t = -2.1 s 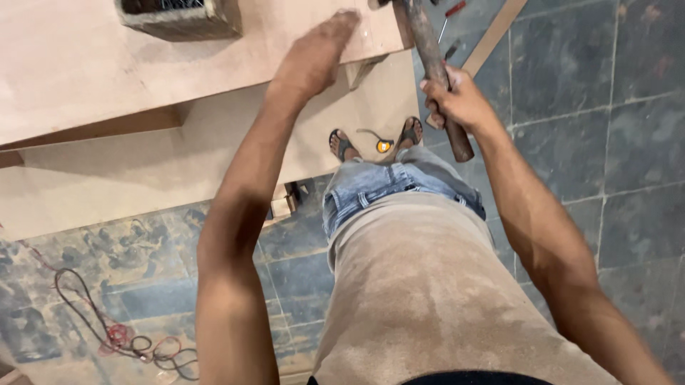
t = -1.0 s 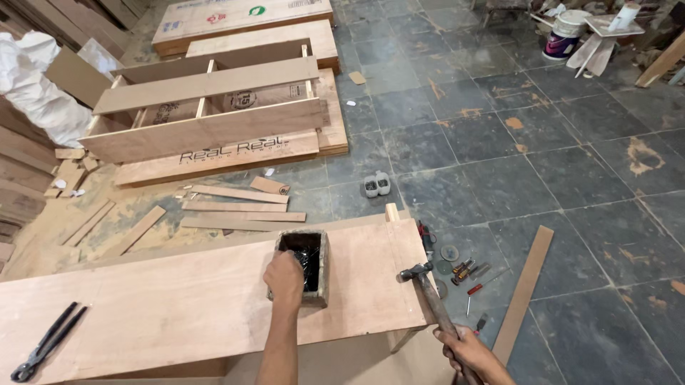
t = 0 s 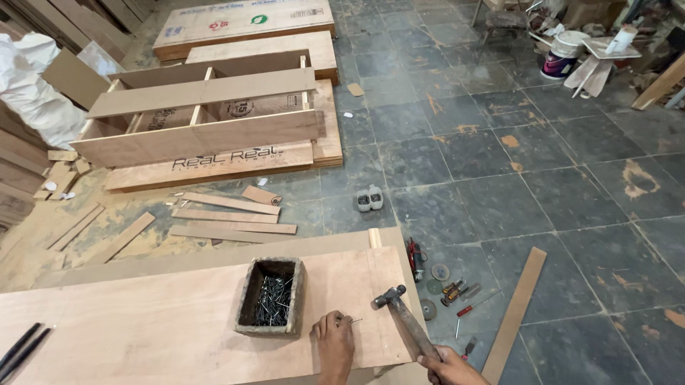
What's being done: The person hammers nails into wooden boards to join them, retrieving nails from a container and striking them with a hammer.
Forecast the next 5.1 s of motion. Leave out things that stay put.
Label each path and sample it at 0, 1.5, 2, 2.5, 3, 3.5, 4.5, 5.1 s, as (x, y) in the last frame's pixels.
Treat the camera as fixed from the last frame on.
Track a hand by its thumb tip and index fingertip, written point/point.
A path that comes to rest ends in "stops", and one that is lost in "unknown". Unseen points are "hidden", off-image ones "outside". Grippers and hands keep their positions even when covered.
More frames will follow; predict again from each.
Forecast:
wooden-handled hammer: (417, 337) (437, 300) (437, 300) (445, 305) (442, 309) (435, 326) (418, 326) (464, 320)
small steel nail: (355, 320) (388, 295) (388, 296) stops
left hand: (348, 325)/(348, 320) (384, 300)/(384, 296) (386, 301)/(385, 297) (385, 300)/(384, 296) (384, 300)/(382, 296) (367, 319)/(370, 312) (268, 291)/(264, 283) (268, 305)/(268, 300)
right hand: (418, 357)/(424, 362) (458, 334)/(465, 318) (447, 338)/(457, 325) (447, 341)/(459, 325) (441, 341)/(450, 327) (437, 347)/(451, 340) (432, 355)/(443, 346) (448, 351)/(454, 342)

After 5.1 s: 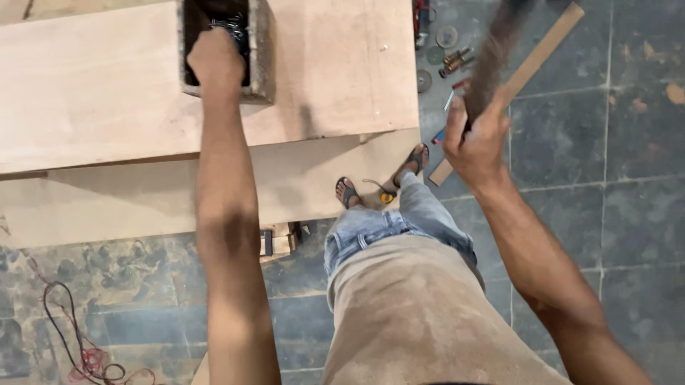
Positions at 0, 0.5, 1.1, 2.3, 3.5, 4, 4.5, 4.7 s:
wooden-handled hammer: (487, 70) (456, 72) (423, 78) (425, 81) (447, 80) (430, 69) (446, 62) (416, 74)
small steel nail: hidden hidden (316, 60) (347, 57) (372, 47) stops
left hand: (226, 60)/(225, 54) (231, 52)/(224, 47) (321, 72)/(323, 57) (347, 72)/(345, 68) (366, 57)/(365, 50) (372, 53)/(367, 48) (369, 56)/(366, 49) (364, 63)/(363, 53)
right hand: (454, 109)/(464, 99) (447, 106)/(448, 107) (429, 113)/(442, 100) (427, 118)/(444, 107) (440, 99)/(453, 90) (435, 110)/(451, 92) (441, 100)/(456, 82) (423, 112)/(438, 100)

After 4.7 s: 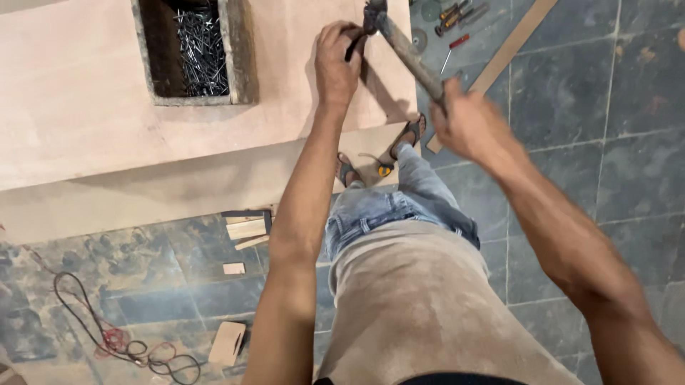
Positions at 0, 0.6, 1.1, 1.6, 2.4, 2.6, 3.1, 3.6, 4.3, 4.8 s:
wooden-handled hammer: (418, 70) (452, 60) (497, 69) (492, 72) (492, 106) (405, 80) (446, 89) (437, 92) (358, 111) (118, 134)
small steel nail: (366, 33) (363, 39) (363, 49) (363, 49) (363, 49) (363, 49) (363, 49) hidden hidden hidden
small steel nail: hidden hidden hidden hidden (323, 91) (321, 89) (319, 87) (320, 90) (307, 124) (82, 179)
left hand: (359, 49)/(358, 37) (364, 44)/(362, 37) (245, 24)/(232, 3) (187, 48)/(185, 38) (320, 90)/(313, 86) (321, 85)/(316, 84) (322, 91)/(316, 90) (324, 92)/(316, 89) (308, 137)/(297, 122) (99, 186)/(97, 179)
right hand: (426, 112)/(443, 99) (447, 109)/(464, 92) (456, 104)/(477, 84) (438, 106)/(446, 93) (431, 121)/(434, 140) (412, 125)/(426, 113) (428, 127)/(444, 110) (422, 121)/(437, 105) (343, 151)/(358, 120) (126, 180)/(115, 150)

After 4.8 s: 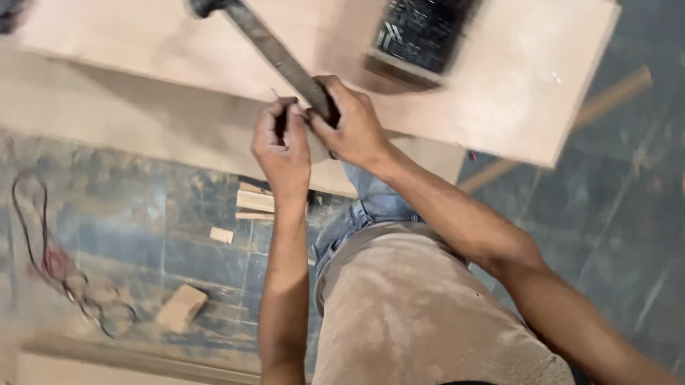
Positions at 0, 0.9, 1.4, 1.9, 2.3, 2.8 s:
wooden-handled hammer: (287, 66) outside outside hidden hidden hidden
small steel nail: (278, 96) outside outside hidden hidden hidden
left hand: (290, 110)/(290, 103) outside outside outside outside outside
right hand: (311, 114)/(316, 82) outside outside outside outside outside

